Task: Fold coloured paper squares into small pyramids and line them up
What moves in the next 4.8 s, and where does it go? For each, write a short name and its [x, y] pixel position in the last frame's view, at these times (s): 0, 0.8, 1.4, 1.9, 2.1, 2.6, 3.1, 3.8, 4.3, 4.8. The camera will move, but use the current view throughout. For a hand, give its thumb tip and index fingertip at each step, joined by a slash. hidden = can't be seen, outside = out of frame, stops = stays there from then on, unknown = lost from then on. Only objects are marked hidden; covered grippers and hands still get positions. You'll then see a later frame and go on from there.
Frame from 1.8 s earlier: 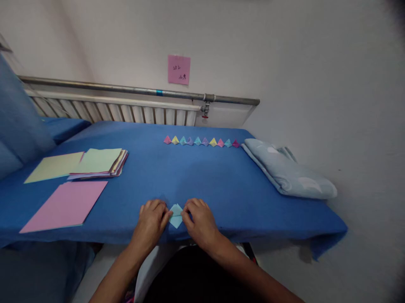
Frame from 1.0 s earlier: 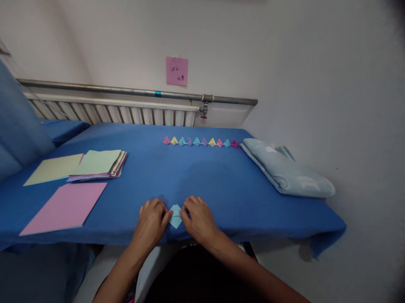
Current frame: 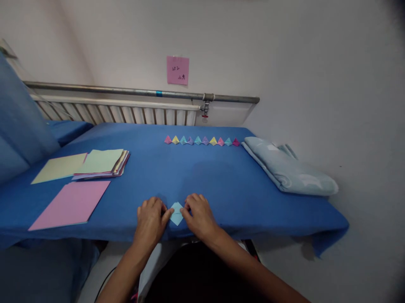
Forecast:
light blue folded paper: [177, 213] [179, 215] [178, 199] [179, 203] [180, 203] [179, 215] [179, 210] stops
left hand: [171, 208]/[165, 211] [173, 209]/[184, 206] [177, 201]/[167, 202] [177, 204]/[178, 204] [173, 203]/[178, 206] [171, 221]/[177, 215] [172, 215]/[174, 216] [173, 209]/[170, 215] [173, 210]/[168, 215] [171, 216]/[181, 211]
right hand: [184, 206]/[185, 210] [187, 209]/[190, 207] [182, 207]/[181, 199] [184, 205]/[182, 207] [187, 205]/[181, 205] [184, 220]/[181, 216] [185, 214]/[185, 217] [186, 210]/[189, 214] [189, 211]/[190, 215] [186, 212]/[178, 209]

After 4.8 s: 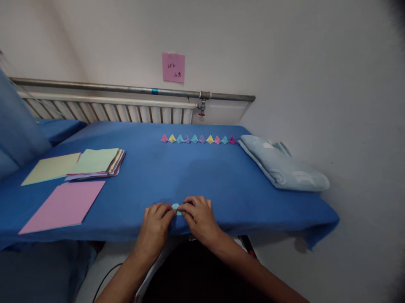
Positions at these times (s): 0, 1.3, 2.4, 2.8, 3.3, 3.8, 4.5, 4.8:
light blue folded paper: [177, 209] [167, 221] [169, 224] [170, 225] [169, 208] [174, 200] [176, 204] [171, 207]
left hand: [168, 214]/[178, 209] [168, 227]/[168, 221] [169, 229]/[172, 225] [168, 228]/[172, 224] [170, 209]/[171, 212] [170, 204]/[173, 207] [171, 210]/[172, 206] [172, 209]/[166, 206]
right hand: [183, 210]/[175, 207] [176, 223]/[173, 225] [173, 231]/[170, 229] [176, 230]/[169, 226] [174, 212]/[170, 209] [181, 202]/[174, 203] [183, 203]/[177, 206] [182, 214]/[173, 209]

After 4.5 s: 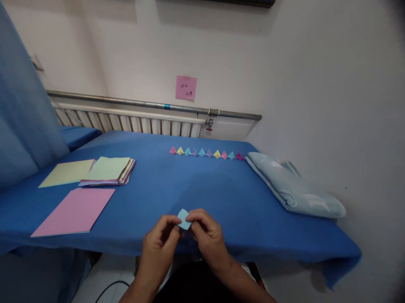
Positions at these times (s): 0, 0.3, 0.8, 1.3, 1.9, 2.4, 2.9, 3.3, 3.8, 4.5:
light blue folded paper: [184, 220] [180, 223] [183, 226] [183, 226] [183, 234] [182, 233] [183, 228] [186, 223] [186, 228] [187, 227]
left hand: [179, 226]/[179, 222] [180, 225]/[174, 221] [181, 227]/[180, 220] [182, 224]/[181, 230] [181, 222]/[177, 235] [182, 220]/[175, 233] [186, 215]/[180, 227] [178, 232]/[187, 227] [181, 235]/[188, 229] [182, 230]/[187, 228]
right hand: [192, 219]/[186, 222] [191, 231]/[182, 225] [187, 226]/[186, 235] [181, 235]/[185, 244] [182, 243]/[185, 252] [183, 239]/[185, 249] [192, 235]/[183, 235] [190, 235]/[182, 232] [191, 236]/[186, 229] [190, 231]/[189, 232]

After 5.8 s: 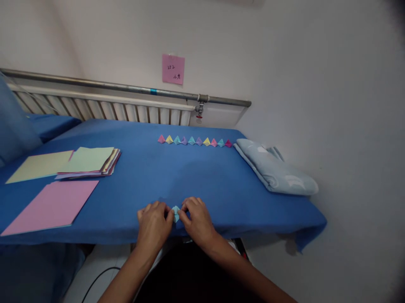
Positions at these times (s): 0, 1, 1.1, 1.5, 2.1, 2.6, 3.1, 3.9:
left hand: [170, 209]/[169, 214] [169, 215]/[174, 213] [168, 220]/[175, 213] [160, 229]/[172, 214] [163, 227]/[172, 214] [169, 206]/[176, 207] [173, 210]/[176, 205] [175, 209]/[179, 213]
right hand: [180, 209]/[183, 213] [177, 210]/[183, 211] [177, 210]/[183, 210] [181, 211]/[184, 209] [182, 210]/[185, 209] [184, 210]/[186, 210] [188, 204]/[189, 202] [183, 209]/[179, 211]

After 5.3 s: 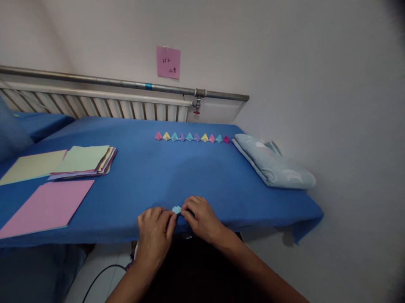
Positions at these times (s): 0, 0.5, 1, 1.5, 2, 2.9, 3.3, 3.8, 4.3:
left hand: [174, 215]/[175, 214] [174, 211]/[172, 215] [172, 211]/[172, 217] [172, 211]/[170, 218] [171, 212]/[169, 213] [174, 226]/[176, 211] [171, 228]/[174, 214] [168, 230]/[175, 216] [166, 224]/[169, 211]

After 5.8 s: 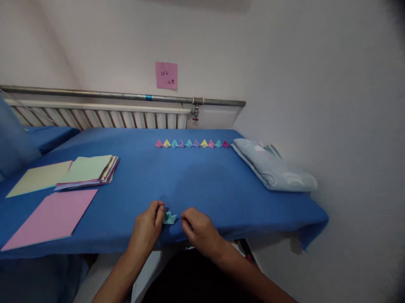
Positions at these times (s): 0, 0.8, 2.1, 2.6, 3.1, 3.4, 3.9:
left hand: [163, 206]/[165, 206] [158, 208]/[160, 206] [160, 214]/[163, 208] [158, 210]/[163, 207] [153, 219]/[158, 213] [155, 216]/[161, 218] [158, 219]/[163, 219]
right hand: [184, 220]/[180, 225] [176, 223]/[174, 227] [176, 222]/[175, 226] [173, 224]/[172, 226] [174, 224]/[173, 228] [176, 224]/[174, 228] [177, 223]/[173, 223]

